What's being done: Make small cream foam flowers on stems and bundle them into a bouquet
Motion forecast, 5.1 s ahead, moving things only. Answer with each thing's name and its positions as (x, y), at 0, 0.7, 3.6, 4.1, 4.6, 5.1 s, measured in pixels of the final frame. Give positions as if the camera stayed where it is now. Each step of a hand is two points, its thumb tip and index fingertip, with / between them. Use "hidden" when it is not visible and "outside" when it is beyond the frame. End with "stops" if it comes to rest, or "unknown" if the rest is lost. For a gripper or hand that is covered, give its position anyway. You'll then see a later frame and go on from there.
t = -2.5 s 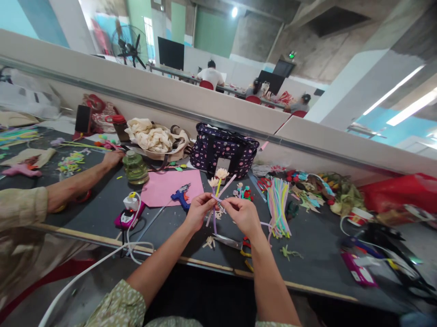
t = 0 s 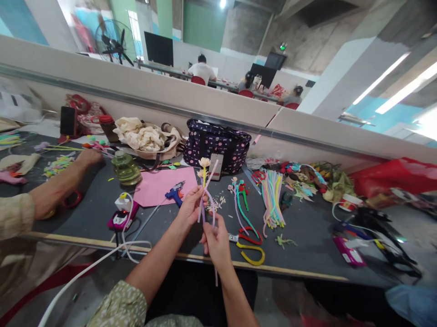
cream flower on yellow stem: (204, 175) (193, 181) (194, 198) (188, 197) (185, 193) (195, 185)
cream flower on purple stem: (202, 200) (190, 210) (195, 211) (192, 213) (191, 211) (199, 207)
short pale pink pipe cleaner: (206, 188) (193, 190) (212, 215) stops
long pale pink pipe cleaner: (214, 232) (260, 193) (253, 193) stops
left hand: (206, 191)/(204, 190) (192, 192)/(190, 194) (197, 195)/(194, 196) (193, 199)/(191, 199) (193, 198)/(191, 199) (198, 198)/(198, 199)
right hand: (206, 222)/(208, 215) (249, 204)/(253, 206) unknown

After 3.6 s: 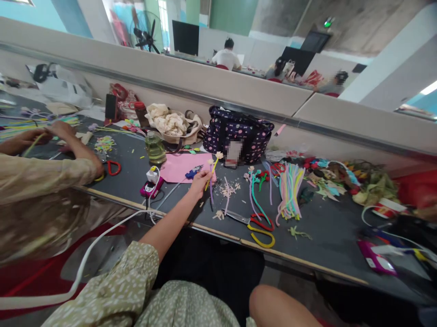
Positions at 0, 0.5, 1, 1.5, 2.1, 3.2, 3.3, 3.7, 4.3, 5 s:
cream flower on yellow stem: (214, 168) (211, 171) (211, 170) (221, 169) (246, 158) (238, 174) stops
cream flower on purple stem: (211, 188) (208, 189) (208, 188) (215, 185) (215, 173) (218, 176) (218, 177) (217, 178) (218, 178) (227, 178)
short pale pink pipe cleaner: (228, 195) (228, 195) (228, 195) (228, 195) (228, 195) (228, 195) (228, 195) (227, 189) (222, 182) (220, 178)
left hand: (214, 173)/(211, 175) (210, 177)/(208, 178) (210, 177)/(208, 178) (215, 176)/(214, 178) (216, 164)/(216, 166) (220, 170)/(220, 172) stops

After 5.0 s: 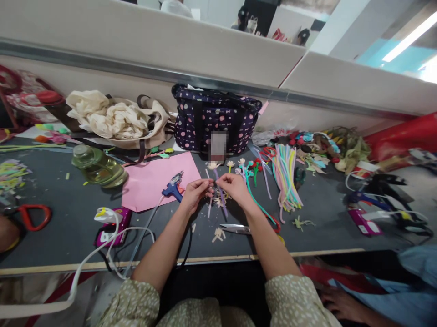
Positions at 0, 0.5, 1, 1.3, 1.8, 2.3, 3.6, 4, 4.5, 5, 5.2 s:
cream flower on purple stem: (220, 189) (237, 176) stops
short pale pink pipe cleaner: (211, 193) (210, 193) (211, 193) (208, 193) (207, 213) (204, 214) (234, 252) (221, 292) (225, 298) (219, 279) (220, 265)
left hand: (210, 183)/(212, 181) (203, 179)/(204, 178) (202, 179)/(201, 177) (201, 179)/(201, 177) (209, 184)/(211, 186) (206, 184)/(207, 185) (190, 236)/(190, 232) (232, 262)/(226, 257) (230, 263)/(227, 258) (222, 251)/(224, 243) (221, 240)/(221, 229)
right hand: (219, 180)/(221, 183) (236, 171)/(238, 174) (208, 184)/(214, 187) (209, 182)/(210, 185) (212, 199)/(211, 199) (202, 218)/(200, 229) (248, 223)/(242, 222) (230, 241)/(224, 234) (253, 243)/(242, 237) (237, 241)/(228, 235) (228, 244)/(220, 238)

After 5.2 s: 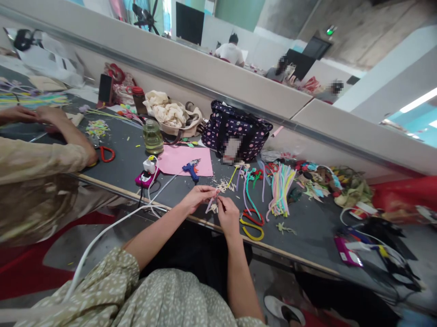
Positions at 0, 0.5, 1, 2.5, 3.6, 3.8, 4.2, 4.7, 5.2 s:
left hand: (217, 194)/(218, 192) (219, 205)/(217, 207) (218, 198)/(217, 201) (215, 200)/(211, 203) (214, 193)/(213, 194) (214, 194)/(214, 197) (215, 196)/(218, 189) (213, 192)/(216, 191) (211, 189)/(213, 189)
right hand: (220, 201)/(215, 198) (222, 202)/(218, 203) (224, 199)/(219, 197) (218, 196)/(219, 194) (212, 197)/(211, 201) (214, 196)/(213, 199) (214, 198)/(214, 201) stops

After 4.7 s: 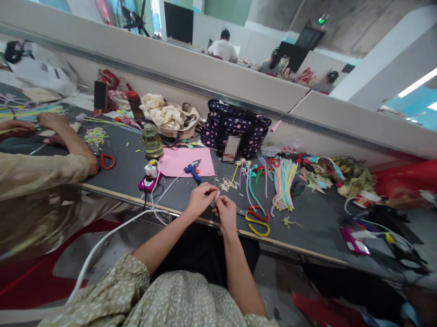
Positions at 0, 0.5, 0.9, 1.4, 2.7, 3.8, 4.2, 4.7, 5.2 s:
short pale pink pipe cleaner: (217, 196) (215, 197) (214, 199) (212, 201) (222, 197) (222, 196) (224, 195) (217, 211) (214, 198)
left hand: (216, 192)/(220, 191) (215, 189)/(217, 189) (218, 199)/(219, 193) (216, 202)/(219, 198) (223, 200)/(224, 202) (224, 197)/(223, 201) (224, 197)/(222, 201) (221, 201)/(220, 201) (219, 190)/(220, 192)
right hand: (216, 197)/(217, 201) (217, 200)/(217, 203) (223, 195)/(222, 198) (225, 192)/(222, 195) (235, 190)/(231, 194) (227, 196)/(223, 196) (227, 196)/(224, 197) (226, 197)/(224, 197) (228, 192)/(225, 191)

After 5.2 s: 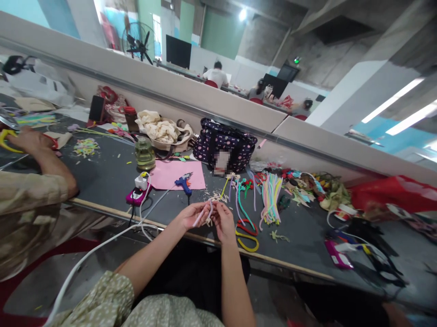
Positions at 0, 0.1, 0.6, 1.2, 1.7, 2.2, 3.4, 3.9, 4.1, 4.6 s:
short pale pink pipe cleaner: (204, 211) (204, 210) (208, 209) (211, 208) (207, 219) (212, 208) (212, 207) (213, 207) (209, 208) (209, 211)
left hand: (209, 204)/(209, 205) (208, 204)/(209, 205) (210, 208)/(208, 210) (213, 207)/(211, 213) (214, 213)/(212, 217) (213, 209)/(210, 213) (215, 205)/(212, 209) (211, 207)/(209, 208) (209, 208)/(208, 208) (207, 213)/(206, 214)
right hand: (217, 205)/(215, 204) (214, 206)/(213, 204) (211, 208)/(210, 211) (214, 208)/(214, 211) (216, 210)/(215, 213) (214, 205)/(216, 211) (215, 203)/(216, 208) (215, 204)/(212, 206) (211, 211)/(210, 208) (210, 213)/(209, 213)

